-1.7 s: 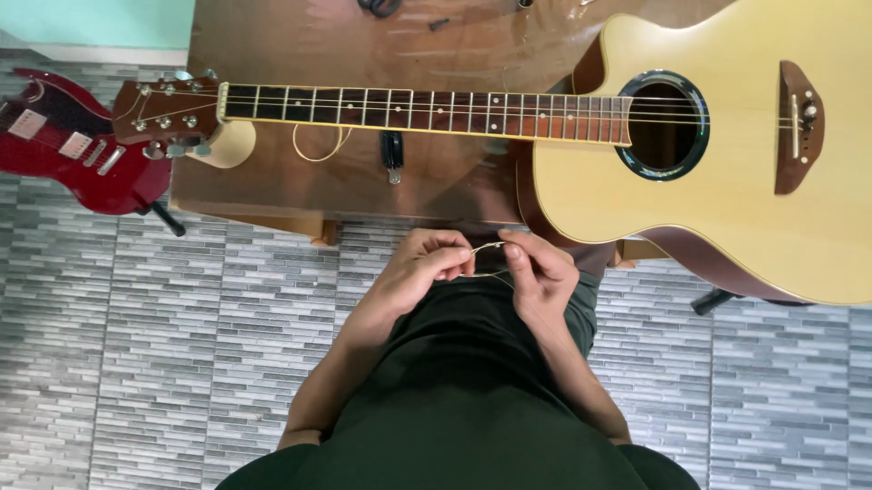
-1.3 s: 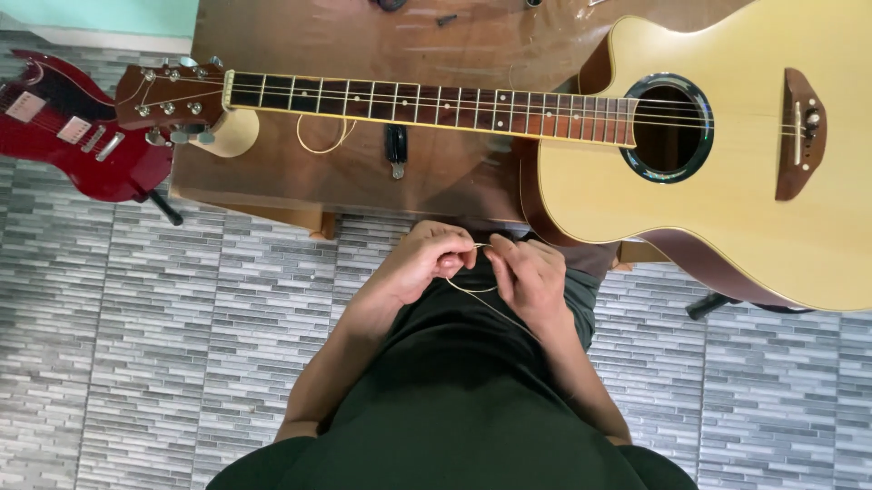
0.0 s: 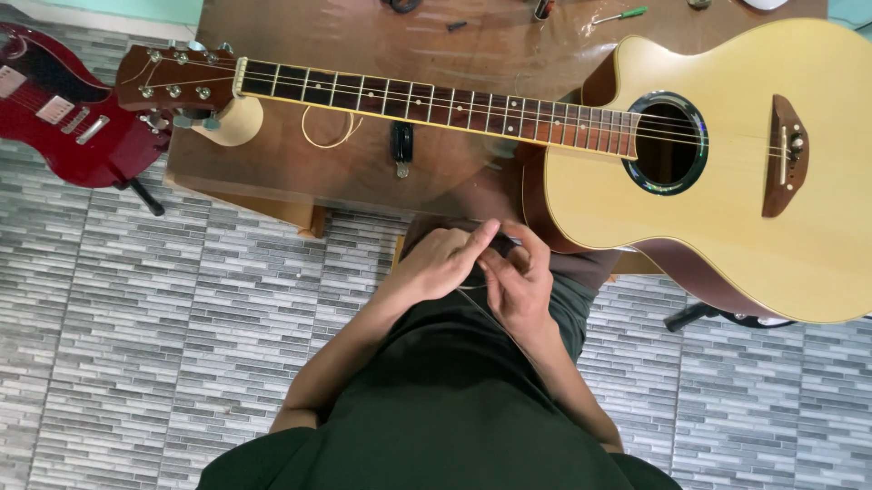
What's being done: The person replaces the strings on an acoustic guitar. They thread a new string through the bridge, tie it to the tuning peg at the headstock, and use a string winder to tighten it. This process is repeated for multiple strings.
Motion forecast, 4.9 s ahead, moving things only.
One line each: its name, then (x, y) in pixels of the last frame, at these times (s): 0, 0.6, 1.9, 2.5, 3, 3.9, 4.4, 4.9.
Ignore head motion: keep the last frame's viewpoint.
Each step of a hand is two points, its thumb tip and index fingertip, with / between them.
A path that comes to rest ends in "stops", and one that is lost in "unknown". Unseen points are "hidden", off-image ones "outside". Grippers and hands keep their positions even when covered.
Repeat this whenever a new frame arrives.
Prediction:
bronze guitar string: (471, 286) (472, 279) (439, 240) (463, 255) (452, 220) (444, 252) (446, 235) (452, 254)
left hand: (494, 225)/(476, 274) (485, 243)/(497, 238) (454, 285)/(465, 255) (452, 298)/(473, 267) (440, 236)/(448, 226) (410, 285)/(420, 290) (370, 239)/(423, 301) (409, 269)/(448, 256)
right hand: (487, 258)/(480, 245) (516, 236)/(502, 235) (499, 188)/(482, 183) (512, 209)/(498, 197) (493, 235)/(484, 223) (493, 241)/(484, 230) (494, 239)/(481, 233) (480, 247)/(468, 239)

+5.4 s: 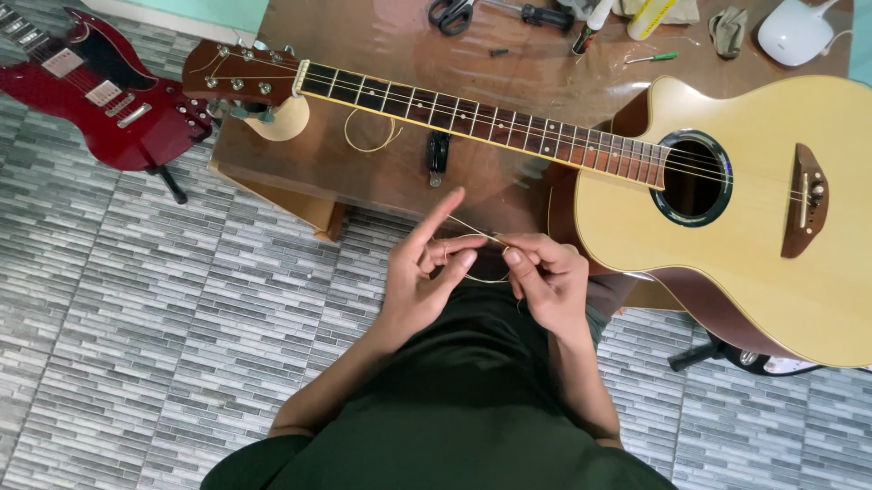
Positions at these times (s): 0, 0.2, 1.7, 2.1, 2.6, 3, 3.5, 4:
bronze guitar string: (484, 240) (480, 239) (466, 246) (473, 229) (455, 234) (448, 249) (443, 284) (465, 311)
left hand: (472, 253)/(455, 189) (444, 242)/(446, 194) (452, 235)/(449, 211) (445, 239)/(452, 222) (445, 241)/(429, 244) (439, 224)/(427, 215) (389, 259)/(384, 252) (448, 271)/(455, 291)
right hand: (510, 252)/(498, 240) (511, 257)/(500, 243) (494, 265)/(486, 263) (509, 248)/(501, 247) (482, 252)/(473, 248) (464, 262)/(454, 259) (457, 273)/(448, 278) (495, 266)/(478, 250)

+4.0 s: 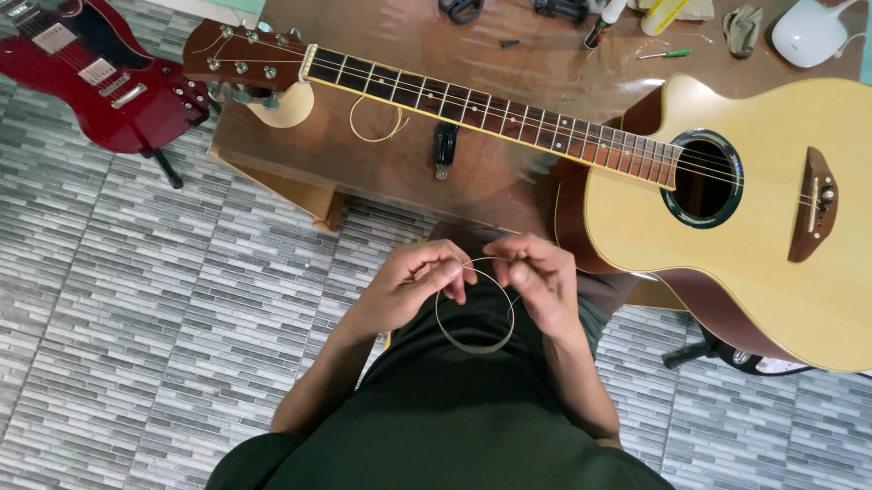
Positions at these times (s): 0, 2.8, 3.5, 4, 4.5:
bronze guitar string: (474, 308) (526, 181) (636, 327) (606, 325) (589, 337)
left hand: (458, 267)/(464, 288) (212, 234)/(215, 220) (326, 303)/(325, 294) (586, 336)/(590, 327) (568, 330)/(564, 326)
right hand: (506, 263)/(488, 246) outside (865, 299)/(860, 314) (622, 311)/(628, 324) (612, 360)/(595, 336)

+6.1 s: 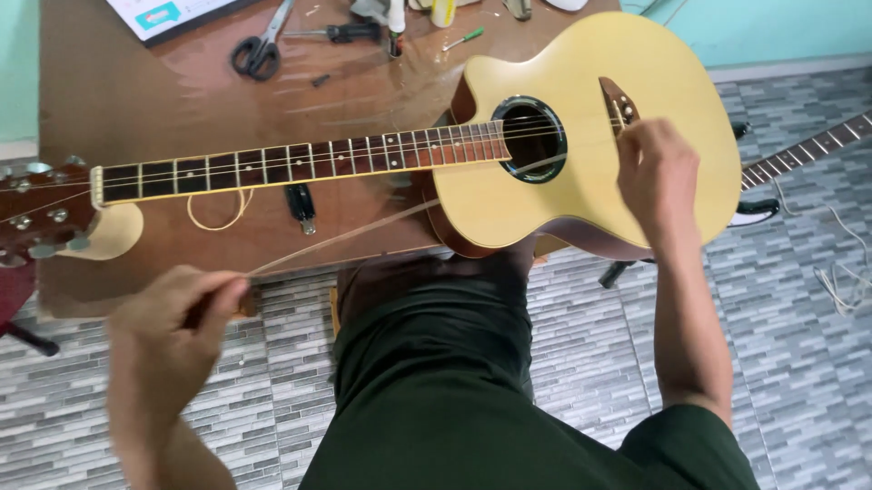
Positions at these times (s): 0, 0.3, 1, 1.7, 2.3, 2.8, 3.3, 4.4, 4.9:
bronze guitar string: (416, 210) (406, 184) (396, 178) (380, 157) (362, 188) (402, 185) (411, 169) (394, 159) (380, 157)
black bridge pin: (320, 79) (320, 79) (320, 79) (320, 79) (460, 69) (661, 54) (637, 129) (634, 138) (636, 123)
left hand: (243, 290)/(245, 282) (207, 244)/(202, 252) (240, 231)/(238, 236) (252, 232)/(251, 238) (282, 242)/(280, 239) (274, 235)/(273, 234) (255, 213)/(255, 220) (166, 189)/(162, 194) unknown
right hand: (636, 143)/(626, 147) (646, 127)/(641, 128) (623, 153)/(637, 147) (629, 140)/(650, 119) (313, 76)/(315, 84) (643, 70)/(652, 79) (637, 125)/(642, 124) (653, 144)/(649, 122) (632, 115)/(643, 122)

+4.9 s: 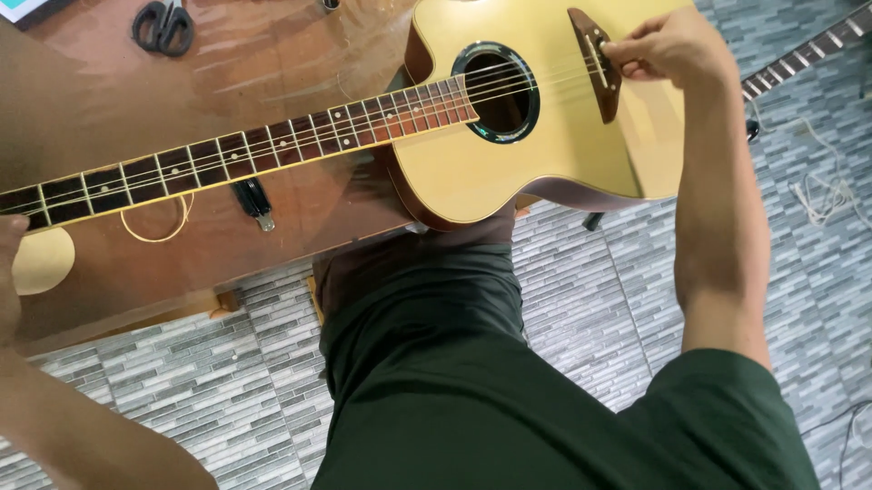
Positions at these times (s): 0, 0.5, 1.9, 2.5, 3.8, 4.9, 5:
bronze guitar string: (325, 132) (312, 131) (255, 309) (327, 267) (14, 166) (23, 180) (23, 179)
black bridge pin: (606, 57) (607, 36) (565, 96) stops
right hand: (601, 47)/(613, 55) (601, 43)/(628, 53) outside outside outside outside outside

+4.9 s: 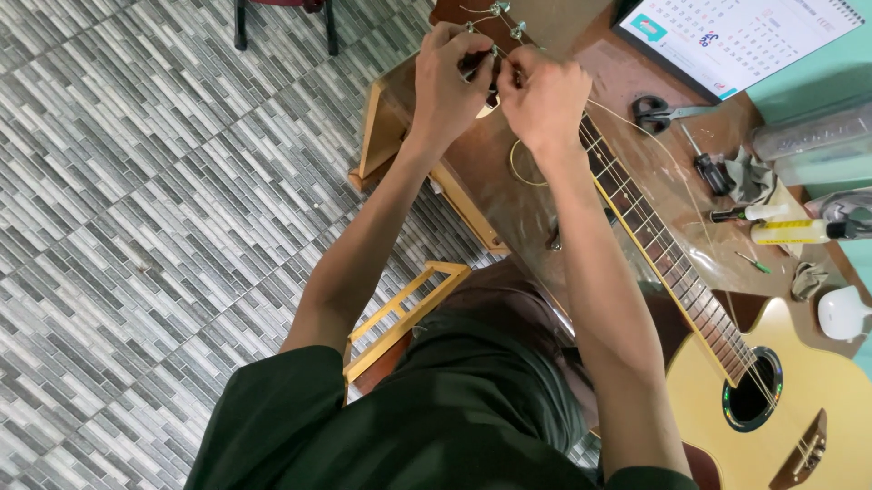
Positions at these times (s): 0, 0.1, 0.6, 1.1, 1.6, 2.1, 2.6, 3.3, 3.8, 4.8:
bronze guitar string: (661, 144) (663, 145) (664, 149) (661, 150) (659, 156) (663, 156) (662, 155) (657, 169) (644, 172) (643, 169)
left hand: (488, 55)/(491, 48) (487, 56)/(491, 47) (486, 57)/(491, 48) (487, 57)/(492, 49) (487, 58)/(493, 47) (489, 58)/(493, 48) (493, 58)/(496, 42) (490, 59)/(492, 76) (477, 50)/(488, 40) (479, 51)/(490, 43)
right hand: (514, 60)/(509, 79) (512, 58)/(510, 82) (514, 58)/(512, 79) (512, 61)/(515, 83) (512, 60)/(512, 77) (515, 69)/(509, 85) (510, 63)/(503, 80) (516, 55)/(512, 61) (524, 56)/(519, 64) (516, 56)/(508, 58)

